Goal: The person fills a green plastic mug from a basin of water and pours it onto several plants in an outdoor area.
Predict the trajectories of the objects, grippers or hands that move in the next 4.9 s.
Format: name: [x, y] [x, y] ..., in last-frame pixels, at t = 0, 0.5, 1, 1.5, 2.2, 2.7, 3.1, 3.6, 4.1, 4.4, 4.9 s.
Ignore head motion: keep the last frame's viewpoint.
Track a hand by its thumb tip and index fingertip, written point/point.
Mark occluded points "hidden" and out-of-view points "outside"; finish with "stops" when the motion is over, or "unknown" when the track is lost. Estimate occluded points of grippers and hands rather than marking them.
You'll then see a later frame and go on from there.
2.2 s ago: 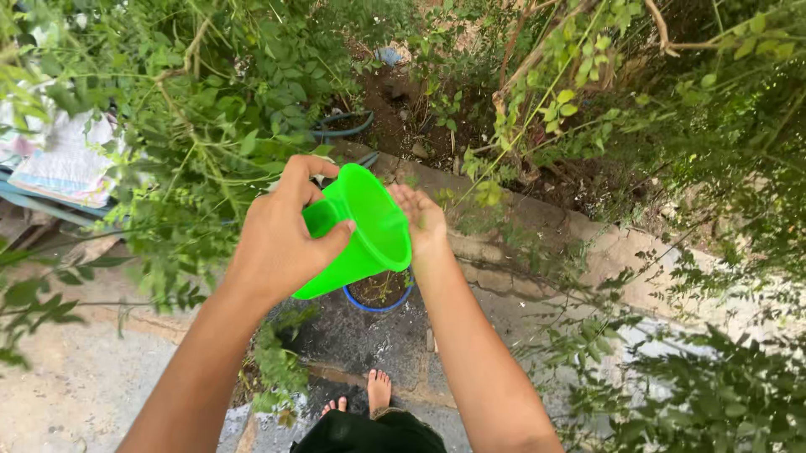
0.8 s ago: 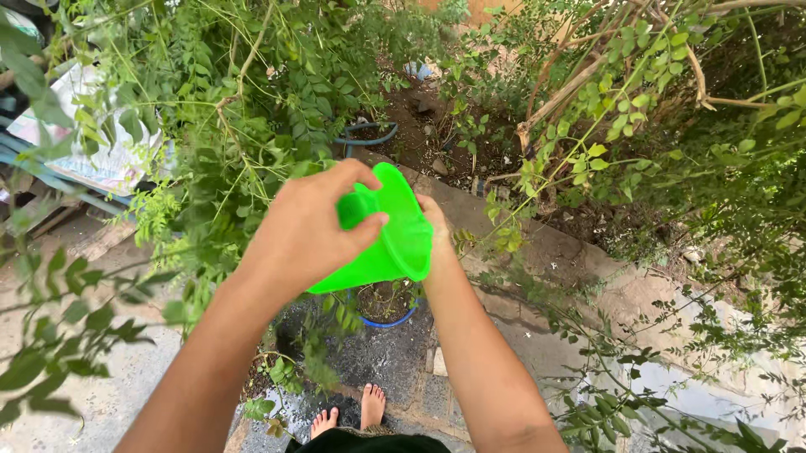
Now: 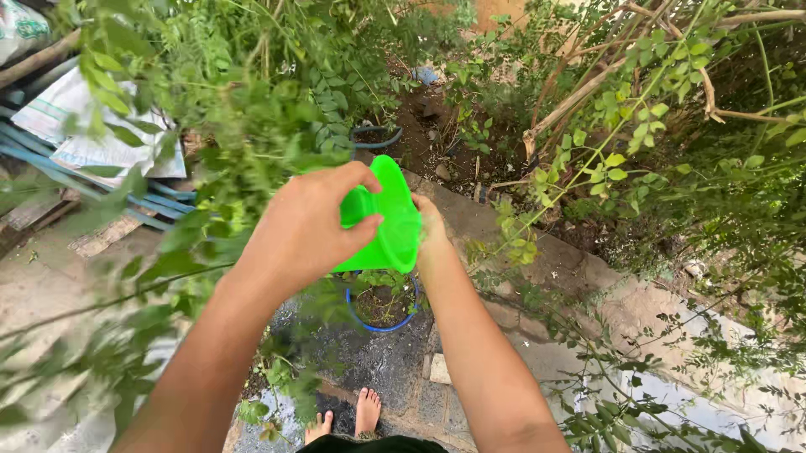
green plastic mug: [374, 224] [327, 235] [337, 240] [349, 236] [309, 241] [341, 232] [302, 239] [360, 233] [303, 232] [332, 220] [312, 217]
left hand: [377, 222]/[368, 188] [327, 221]/[310, 185] [336, 225]/[325, 193] [356, 220]/[345, 187] [337, 241]/[325, 206] [338, 227]/[321, 195] [321, 239]/[309, 213] [377, 238]/[368, 208] [361, 245]/[359, 222] [380, 231]/[376, 207] [364, 218]/[358, 197]
right hand: [409, 194]/[396, 194] [423, 208]/[436, 208] [400, 202]/[391, 203] [396, 198]/[387, 209] [405, 191]/[395, 190] [393, 165]/[404, 192] [400, 201]/[404, 185] [401, 184]/[393, 189] [406, 208]/[406, 188] [403, 197]/[399, 201] [416, 198]/[418, 190]

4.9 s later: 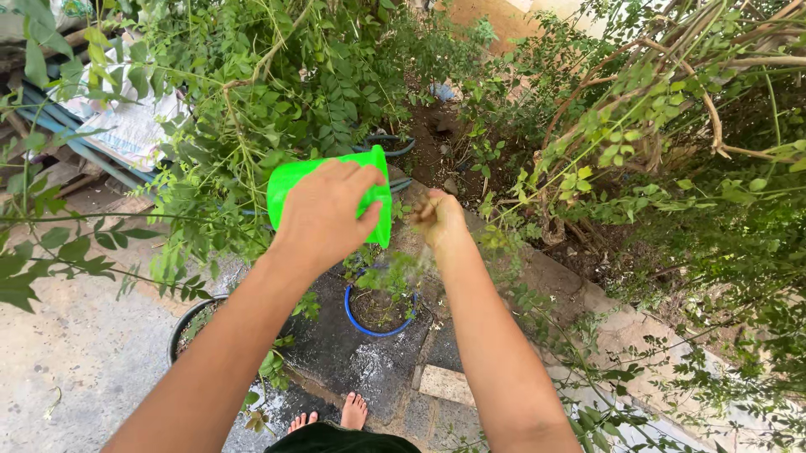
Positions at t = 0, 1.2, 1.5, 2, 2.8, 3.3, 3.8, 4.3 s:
green plastic mug: [330, 195] [362, 219] [385, 270] [385, 249] [431, 198] [432, 200] [428, 208] [454, 256]
left hand: [379, 206]/[377, 184] [358, 214]/[348, 179] [363, 225]/[367, 217] [393, 208]/[420, 205] [385, 211]/[405, 205] [383, 216]/[408, 224] [374, 213]/[400, 225] [414, 212]/[446, 235]
right hand: [426, 202]/[429, 195] [426, 194]/[406, 188] [411, 259]/[410, 256] [454, 218]/[432, 206] [472, 226]/[456, 209] [468, 231]/[451, 210] [465, 246]/[448, 225] [478, 299]/[471, 277]

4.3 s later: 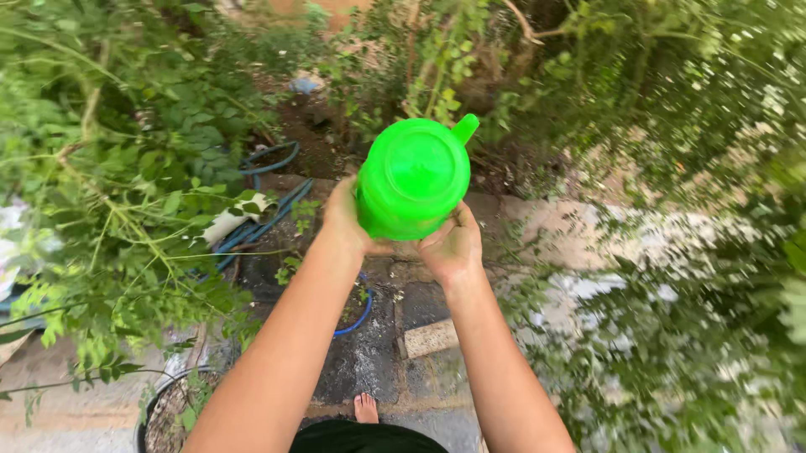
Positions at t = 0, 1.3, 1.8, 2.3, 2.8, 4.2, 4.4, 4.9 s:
green plastic mug: [413, 179] [657, 414] outside outside hidden hidden hidden hidden
left hand: [355, 165]/[394, 167] [675, 301]/[683, 321] outside unknown
right hand: [454, 199]/[437, 187] [764, 452]/[725, 405] outside unknown

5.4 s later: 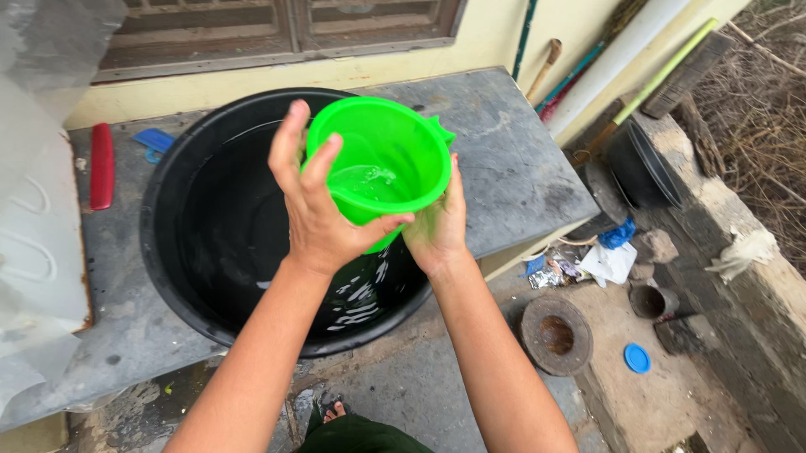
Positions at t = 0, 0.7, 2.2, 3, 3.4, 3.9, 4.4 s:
green plastic mug: [378, 170] [599, 292] hidden hidden hidden hidden hidden
left hand: [415, 212]/[331, 134] [593, 366]/[602, 257] unknown
right hand: [459, 157]/[409, 142] [701, 325]/[638, 271] unknown

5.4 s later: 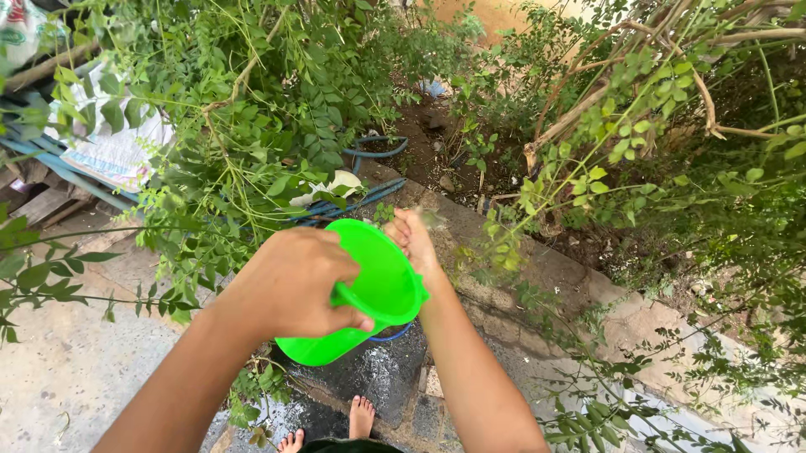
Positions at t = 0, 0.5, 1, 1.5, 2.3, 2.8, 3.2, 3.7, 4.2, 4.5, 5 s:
green plastic mug: [351, 292] [331, 304] [340, 303] [292, 299] [350, 293] [365, 243] [351, 250] [346, 244] [311, 242] [307, 248] [265, 253]
left hand: [361, 330]/[338, 291] [340, 344]/[317, 305] [371, 314]/[339, 279] [295, 339]/[266, 302] [301, 334]/[302, 293] [341, 266]/[321, 252] [331, 246]/[319, 260] [354, 207]/[332, 202] [307, 204]/[284, 198] [315, 215]/[288, 199] [245, 211]/[227, 218]
right hand: [395, 210]/[412, 233] [424, 214]/[427, 205] [403, 227]/[384, 220] [415, 210]/[396, 208] [374, 261]/[379, 259] [391, 249]/[398, 254] [390, 252]/[390, 269] [411, 227]/[390, 220] [415, 207]/[396, 192] [393, 217]/[374, 208] [392, 205]/[372, 194]

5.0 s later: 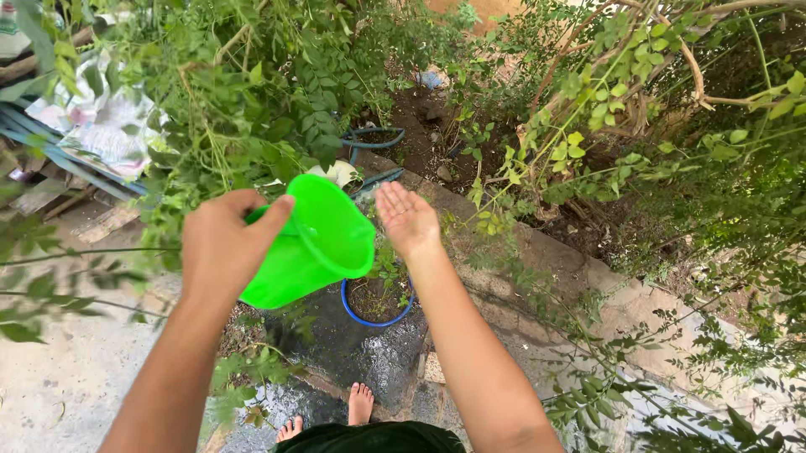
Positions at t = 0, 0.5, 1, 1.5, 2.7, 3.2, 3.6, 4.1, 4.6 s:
green plastic mug: [306, 244] [343, 249] [331, 262] [367, 255] [297, 262] [318, 303] [322, 300] [299, 310] [314, 304]
left hand: [287, 203]/[266, 210] [350, 217]/[318, 207] [321, 222]/[299, 232] [379, 231]/[350, 221] [261, 230]/[253, 257] [340, 287]/[303, 261] [332, 296]/[298, 269] [311, 312]/[277, 280] [312, 307]/[279, 282]
right hand: [413, 194]/[392, 184] [422, 212]/[402, 203] [436, 216]/[414, 205] [413, 220]/[394, 210] [418, 222]/[398, 210] [368, 241]/[347, 233] [369, 242]/[355, 240] [399, 263]/[384, 257] [368, 249]/[358, 244]

